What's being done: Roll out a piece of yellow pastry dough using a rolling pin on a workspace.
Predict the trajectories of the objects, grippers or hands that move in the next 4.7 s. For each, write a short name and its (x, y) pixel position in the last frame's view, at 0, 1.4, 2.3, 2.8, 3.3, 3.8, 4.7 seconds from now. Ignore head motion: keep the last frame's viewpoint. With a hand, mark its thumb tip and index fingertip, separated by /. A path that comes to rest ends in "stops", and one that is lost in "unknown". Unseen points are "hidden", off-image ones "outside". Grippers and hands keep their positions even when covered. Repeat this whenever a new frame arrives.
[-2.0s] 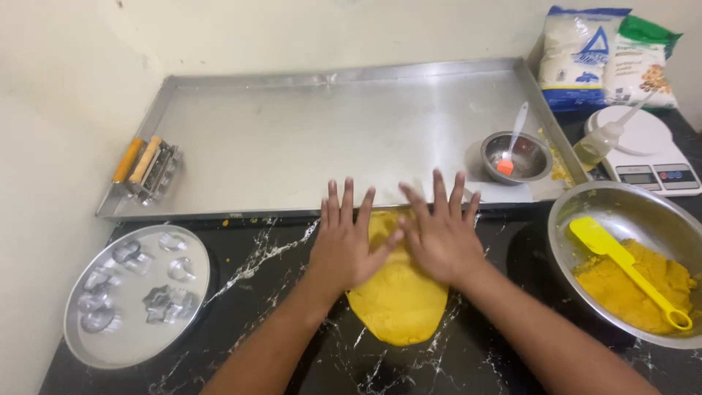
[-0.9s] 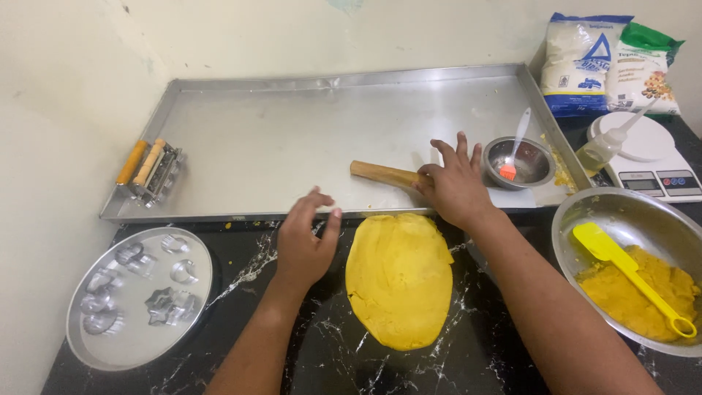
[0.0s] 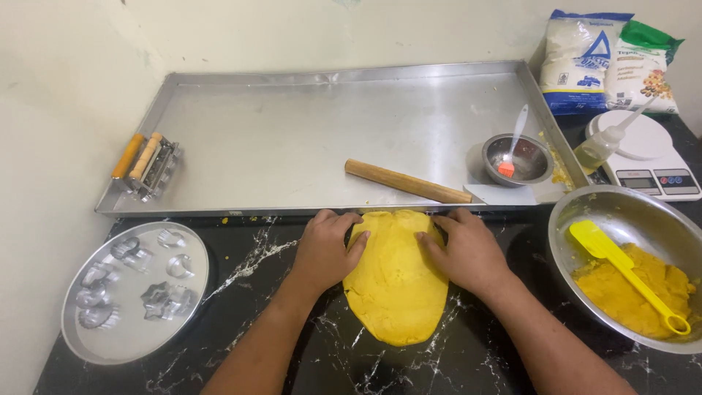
white plastic dough scraper: (502, 195) (491, 184) (460, 217) (466, 212) (464, 215) (472, 209) (483, 203)
left hand: (366, 235)/(358, 223) (358, 228)/(360, 220) (407, 267)/(385, 223) (431, 289)/(420, 228) (440, 296)/(420, 226) (445, 319)/(431, 246) (459, 336)/(439, 249)
right hand: (422, 236)/(436, 222) (508, 195)/(505, 190) (465, 206)/(474, 202) (470, 201)/(479, 193) (469, 202)/(477, 197) (479, 196)/(486, 192) (489, 193)/(497, 182)

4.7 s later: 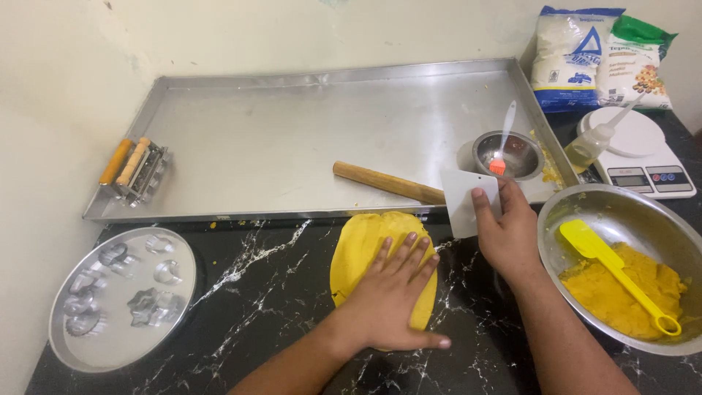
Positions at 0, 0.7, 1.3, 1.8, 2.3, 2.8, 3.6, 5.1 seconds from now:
left hand: (447, 335)/(427, 248) (392, 355)/(412, 251) (414, 345)/(413, 244) (426, 336)/(416, 241) (436, 328)/(415, 233) (436, 306)/(413, 235) (436, 287)/(411, 241) (390, 348)/(409, 246)

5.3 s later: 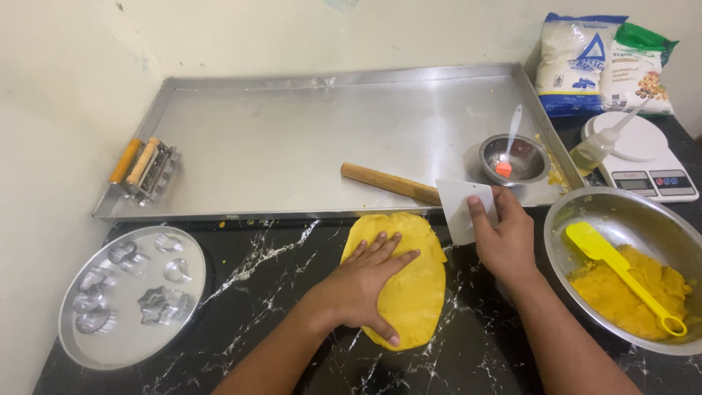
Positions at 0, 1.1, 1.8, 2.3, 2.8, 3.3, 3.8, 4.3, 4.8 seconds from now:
white plastic dough scraper: (465, 208) (464, 212) (465, 213) (452, 219) (443, 236) (427, 235) (421, 241) (427, 242) (427, 243)
left hand: (390, 348)/(413, 250) (363, 336)/(392, 245) (348, 318)/(376, 236) (382, 298)/(378, 233) (372, 254)/(367, 225) (362, 247)/(365, 236) (347, 243)/(364, 233) stops
right hand: (472, 200)/(480, 195) (471, 201)/(479, 197) (476, 202)/(482, 200) (456, 222)/(472, 210) (453, 237)/(457, 222) (437, 239)/(438, 223) (435, 247)/(443, 241) (441, 247)/(448, 240) (441, 247)/(444, 237)

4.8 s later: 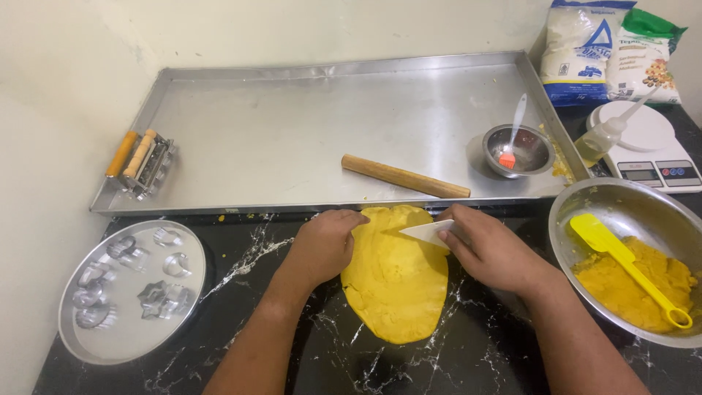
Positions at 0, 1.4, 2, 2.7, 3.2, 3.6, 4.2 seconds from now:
white plastic dough scraper: (429, 233) (432, 237) (406, 247) (388, 249) (387, 248) (390, 250) (393, 243)
right hand: (443, 236)/(446, 226) (444, 244)/(436, 226) (417, 252)/(412, 242) (400, 252)/(395, 241) (398, 253)/(393, 244) (398, 253)/(393, 245) (401, 250)/(391, 240)

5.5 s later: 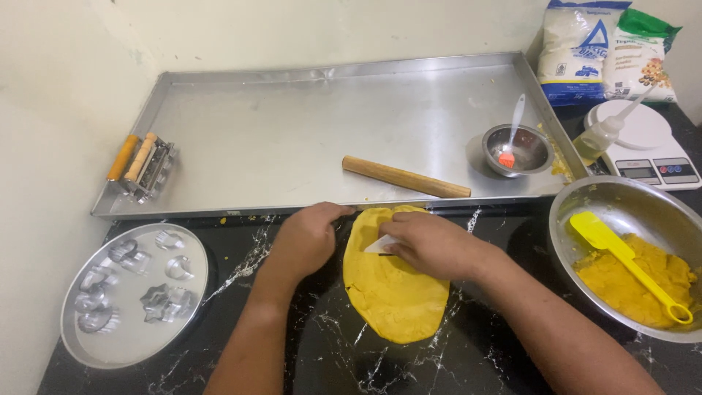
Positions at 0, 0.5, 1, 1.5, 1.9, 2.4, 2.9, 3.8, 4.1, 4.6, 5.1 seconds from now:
large sheet of yellow dough: (396, 275) (396, 275) (396, 275) (396, 275) (396, 275) (396, 275) (396, 275) (410, 307) (406, 309) (399, 303) (403, 229)
white plastic dough scraper: (381, 246) (343, 256) (346, 255) (370, 255) (409, 251) (490, 273) (488, 290) (496, 257) (480, 246) (515, 252) (515, 252)
left hand: (326, 220)/(347, 206) (299, 217)/(311, 220) (309, 220)/(318, 222) (310, 220)/(319, 220) (320, 221)/(328, 220) (362, 235)/(370, 229) (425, 277)/(437, 261) (434, 288)/(446, 262) (418, 296)/(418, 280) (410, 287)/(409, 270) (359, 191)/(357, 184)
right hand: (390, 251)/(387, 239) (358, 257)/(351, 247) (360, 259)/(344, 243) (384, 257)/(368, 243) (425, 253)/(409, 239) (486, 263)/(492, 239) (481, 270)/(487, 249) (501, 249)/(512, 231) (471, 243)/(506, 204) (406, 327)/(405, 288) (416, 244)/(408, 234)

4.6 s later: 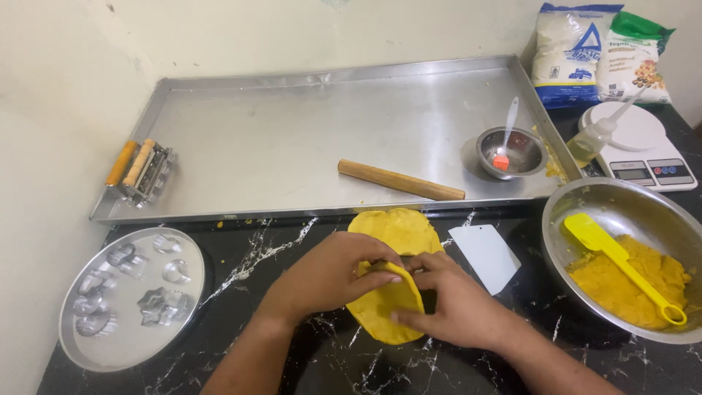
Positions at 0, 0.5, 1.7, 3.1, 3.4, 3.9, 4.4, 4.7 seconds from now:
large sheet of yellow dough: (386, 301) (390, 228) (430, 241) (619, 258) stops
left hand: (399, 285)/(398, 269) (349, 191)/(348, 184) (389, 237)/(385, 215) (361, 220)/(361, 212) (363, 228)/(354, 216) (367, 233)/(358, 216) (369, 230)/(364, 218) (370, 230)/(365, 220)
right hand: (397, 325)/(396, 287) (406, 243)/(399, 234) (445, 233)/(447, 217) (462, 237)/(462, 218) (413, 234)/(416, 213) (410, 229)/(421, 218) (412, 224)/(428, 225) (417, 233)/(432, 225)

